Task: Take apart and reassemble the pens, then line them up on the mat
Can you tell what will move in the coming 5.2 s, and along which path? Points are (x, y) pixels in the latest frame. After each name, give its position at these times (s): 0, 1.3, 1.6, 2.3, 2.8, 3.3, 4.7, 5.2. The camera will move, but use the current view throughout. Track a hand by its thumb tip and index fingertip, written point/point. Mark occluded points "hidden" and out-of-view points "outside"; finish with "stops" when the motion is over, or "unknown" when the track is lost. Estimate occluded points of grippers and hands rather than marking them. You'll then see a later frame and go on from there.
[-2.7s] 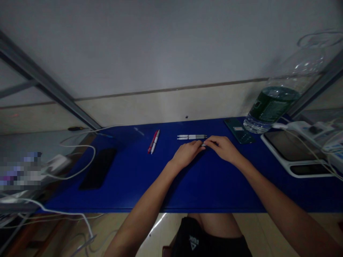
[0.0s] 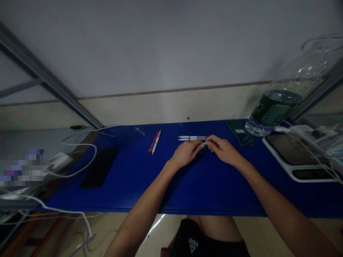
white pen with grey-green end: (204, 143) (209, 135) (219, 137) (224, 134) (223, 136) stops
left hand: (204, 146)/(203, 148) (200, 135)/(201, 137) (212, 147)/(212, 149) (198, 137)/(200, 141) (190, 133)/(193, 137) (191, 134)/(193, 138) (193, 144)/(191, 146) (192, 144)/(190, 146)
right hand: (207, 143)/(207, 146) (219, 131)/(218, 131) (225, 127)/(216, 134) (235, 123)/(229, 125) (243, 122)/(229, 127) (242, 123)/(232, 134) (243, 123)/(236, 133) (241, 125)/(235, 133)

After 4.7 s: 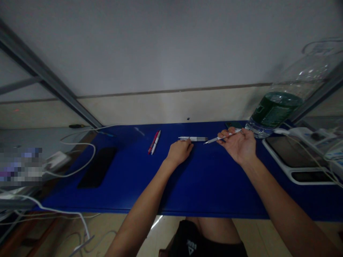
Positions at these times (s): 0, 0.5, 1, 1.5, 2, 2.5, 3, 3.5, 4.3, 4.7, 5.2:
white pen with grey-green end: (222, 137) (221, 137) (220, 138) (220, 138) (222, 138) (221, 139) (223, 135) (210, 142) (208, 139) (208, 144) (203, 141)
left hand: (193, 145)/(191, 147) (192, 145)/(190, 147) (193, 145)/(190, 146) (193, 145)/(190, 146) (193, 145)/(191, 146) (194, 145)/(191, 146) (195, 145)/(193, 148) (208, 146)/(206, 151) (204, 147)/(204, 146) (207, 150)/(208, 149) (200, 145)/(199, 144)
right hand: (243, 124)/(236, 135) (242, 126)/(235, 134) (239, 127)/(235, 135) (238, 127)/(234, 134) (240, 125)/(234, 134) (239, 125)/(234, 134) (245, 124)/(226, 133) (201, 157)/(200, 136) (218, 132)/(214, 129) (212, 136)/(210, 139) (215, 135)/(208, 138)

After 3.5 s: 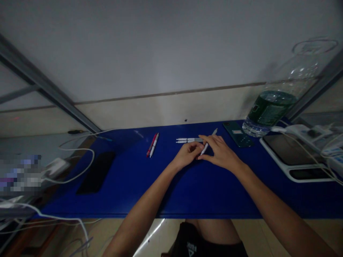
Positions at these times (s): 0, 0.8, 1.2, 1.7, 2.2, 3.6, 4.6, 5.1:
white pen with grey-green end: (207, 143) (206, 141) (206, 145) (201, 143) (166, 141) (158, 139) (157, 146) (157, 146)
white pen with dark end: (188, 141) (188, 141) (188, 141) (188, 141) (188, 141) (188, 141) (192, 141) (197, 147)
left hand: (206, 147)/(204, 152) (202, 148)/(202, 147) (204, 151)/(206, 150) (198, 146)/(197, 146) (166, 145)/(164, 144) (160, 145)/(153, 143) (190, 146)/(191, 141) (197, 149)/(195, 149)
right hand: (199, 158)/(197, 137) (215, 133)/(211, 130) (209, 137)/(207, 140) (212, 135)/(206, 138) (213, 135)/(209, 141) (211, 136)/(208, 142) (208, 145)/(205, 139) (207, 144)/(207, 143)

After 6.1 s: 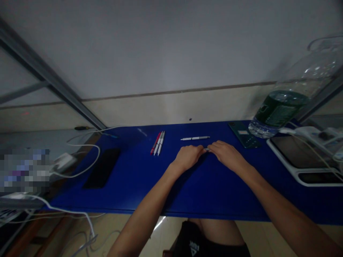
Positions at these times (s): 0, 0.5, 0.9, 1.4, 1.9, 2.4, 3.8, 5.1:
white pen with dark end: (205, 150) (206, 145) (204, 145) (205, 147) (207, 146) (206, 147) (198, 142) (203, 148)
left hand: (206, 151)/(201, 153) (205, 147)/(199, 150) (205, 148)/(198, 149) (207, 150)/(200, 150) (208, 151)/(204, 149) (206, 150)/(204, 150) (205, 145)/(196, 147) (210, 152)/(200, 154)
right hand: (212, 150)/(209, 151) (209, 145)/(209, 147) (208, 148)/(207, 143) (208, 149)/(205, 146) (209, 145)/(207, 146) (208, 145)/(209, 152) (214, 142)/(213, 140) (208, 147)/(210, 157)

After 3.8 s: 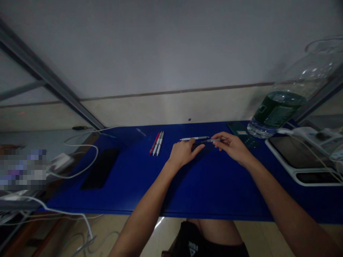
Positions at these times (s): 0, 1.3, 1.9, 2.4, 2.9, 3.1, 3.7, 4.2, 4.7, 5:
white pen with dark end: (197, 143) (202, 148) (201, 144) (200, 143) (194, 140) stops
short translucent pen barrel: (216, 141) hidden (210, 151) stops
left hand: (204, 146)/(195, 147) (209, 152)/(199, 154) (201, 146)/(200, 145) (201, 146)/(201, 144) (195, 142)/(192, 142) stops
right hand: (213, 142)/(212, 140) (207, 147)/(209, 157) (212, 144)/(211, 143) (213, 140)/(213, 148) (215, 138)/(215, 144) (215, 139)/(214, 142) (216, 139)/(216, 138) (215, 137)/(219, 148) (212, 141)/(213, 142) (212, 142)/(213, 140)

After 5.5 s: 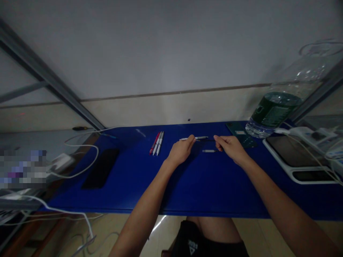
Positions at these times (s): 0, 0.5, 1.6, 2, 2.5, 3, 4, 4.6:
right hand: (214, 136)/(218, 148) (211, 141)/(212, 140) (212, 140)/(212, 139) (214, 136)/(214, 145) (211, 141)/(212, 141) (215, 135)/(216, 147) (214, 136)/(215, 146) (212, 139)/(213, 143)

